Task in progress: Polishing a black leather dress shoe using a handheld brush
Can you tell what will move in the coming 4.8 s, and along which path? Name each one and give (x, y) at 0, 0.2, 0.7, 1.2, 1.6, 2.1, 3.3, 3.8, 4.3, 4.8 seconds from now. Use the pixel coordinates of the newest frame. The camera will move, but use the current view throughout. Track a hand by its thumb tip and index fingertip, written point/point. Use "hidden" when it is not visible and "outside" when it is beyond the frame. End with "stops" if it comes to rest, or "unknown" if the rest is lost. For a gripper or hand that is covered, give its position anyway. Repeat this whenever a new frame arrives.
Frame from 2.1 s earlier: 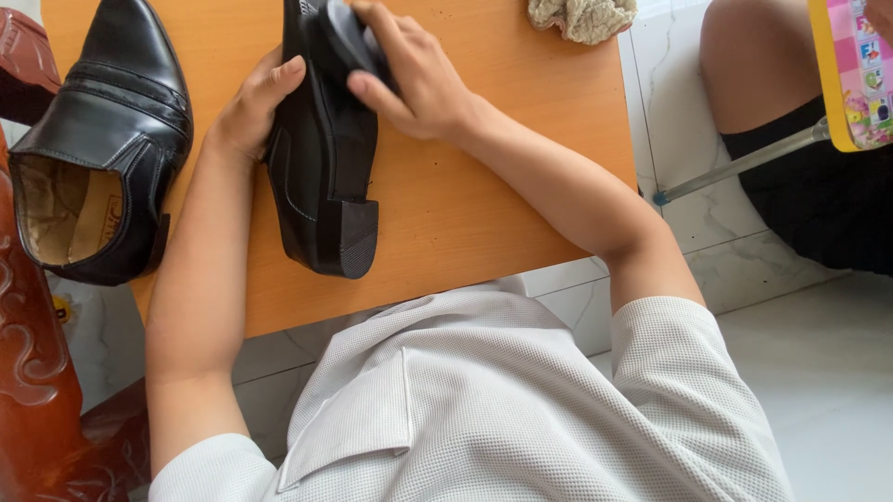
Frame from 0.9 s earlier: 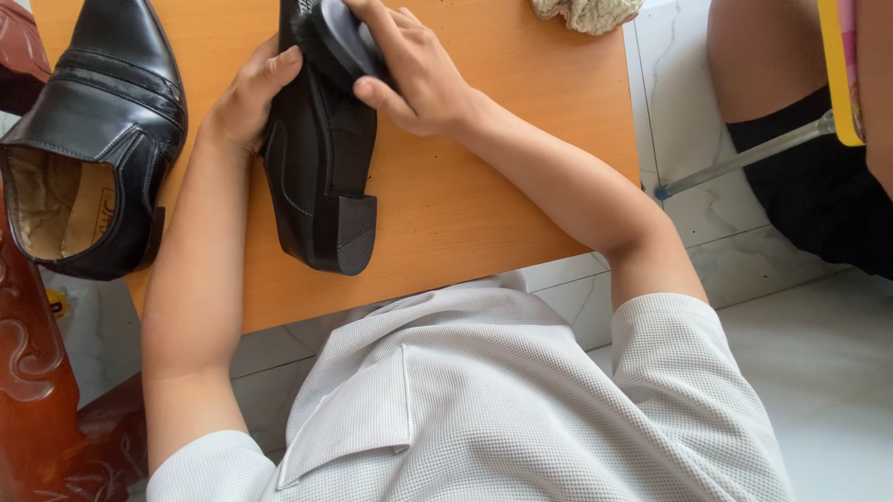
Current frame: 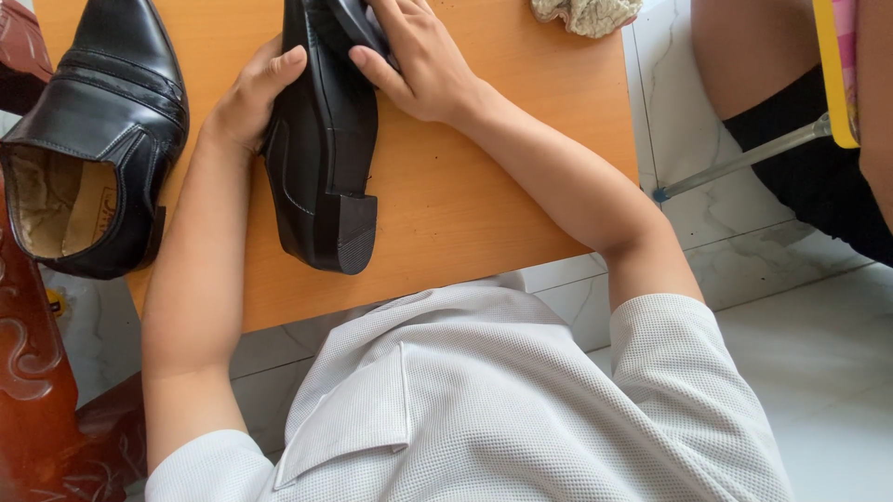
black oval shoe brush: (354, 20) (348, 46) (348, 38) (348, 26) (344, 59) (346, 43) (363, 27) (345, 54) (348, 17) (351, 18)
right hand: (355, 53)/(355, 5) (350, 76)/(351, 13) (350, 75)/(354, 7) (352, 62)/(364, 28) (351, 98)/(347, 20) (350, 81)/(352, 9) (359, 48)/(384, 41) (357, 90)/(348, 20) (354, 58)/outside (356, 66)/outside

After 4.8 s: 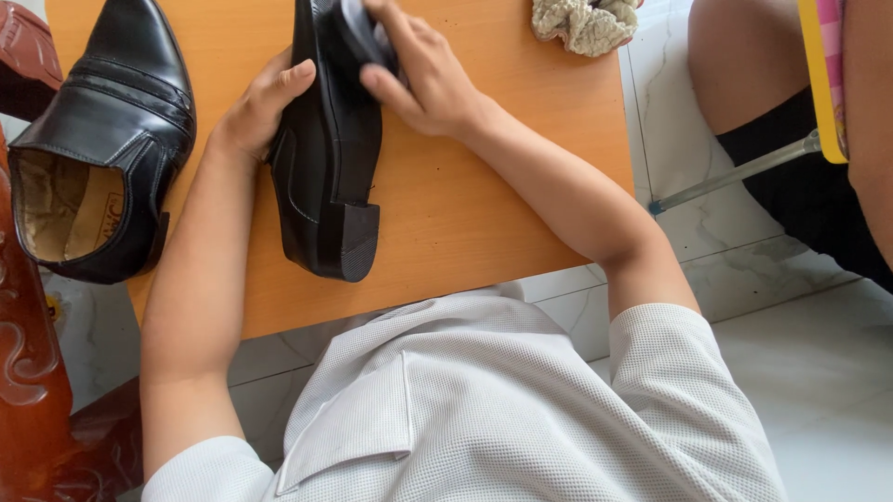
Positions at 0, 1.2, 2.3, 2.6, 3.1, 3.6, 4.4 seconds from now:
black oval shoe brush: (360, 33) (353, 70) (363, 16) (363, 15) (366, 18) (365, 19) (351, 26)
left hand: (310, 65)/(343, 45) (308, 64)/(338, 45) (318, 100)/(344, 56) stops
right hand: (364, 79)/(362, 13) (358, 105)/(355, 31) (363, 44)/outside (365, 37)/outside (368, 35)/outside (368, 32)/(361, 5) (362, 53)/(360, 2)

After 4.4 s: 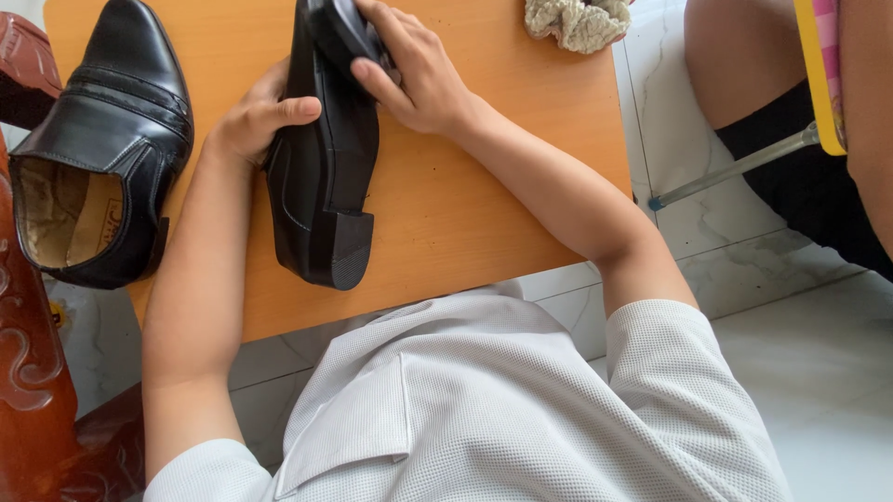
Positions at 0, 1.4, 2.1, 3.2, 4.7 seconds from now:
black oval shoe brush: (345, 31) (351, 37) (358, 27) (342, 78) (349, 34)
right hand: (356, 57)/(353, 7) (357, 70)/(351, 18) (359, 48)/(358, 11) (349, 111)/(340, 33) (357, 63)/(353, 17)

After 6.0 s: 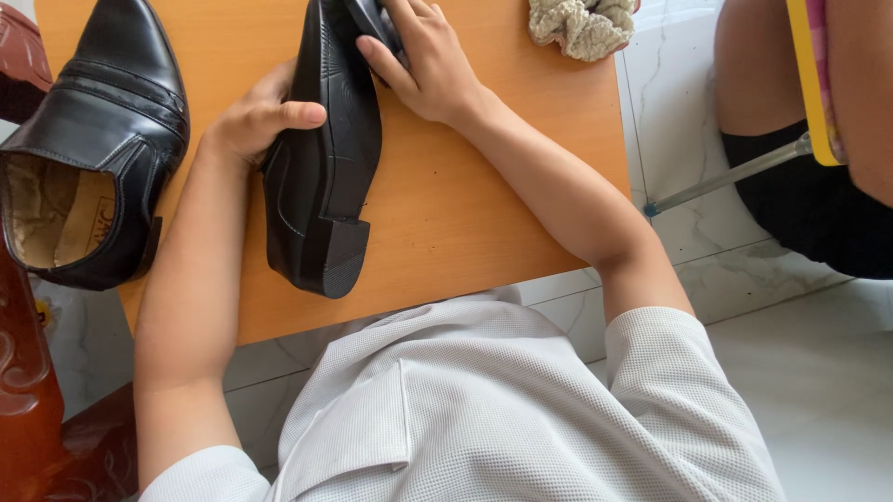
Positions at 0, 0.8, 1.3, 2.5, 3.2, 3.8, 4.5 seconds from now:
black oval shoe brush: (366, 20) (361, 29) (364, 32) (356, 34) (353, 68) (356, 38) (360, 32)
left hand: (320, 113)/(345, 71) (319, 111)/(347, 66) (322, 109)/(350, 65) (319, 110)/(344, 59) (316, 111)/(344, 62) (318, 101)/(339, 53) (318, 99)/(342, 51)
right hand: (365, 44)/(365, 6) (365, 45)/(362, 26) (366, 45)/(384, 45) (365, 75)/(359, 21) (355, 95)/(352, 21) (358, 75)/(354, 19) (362, 64)/(356, 23)

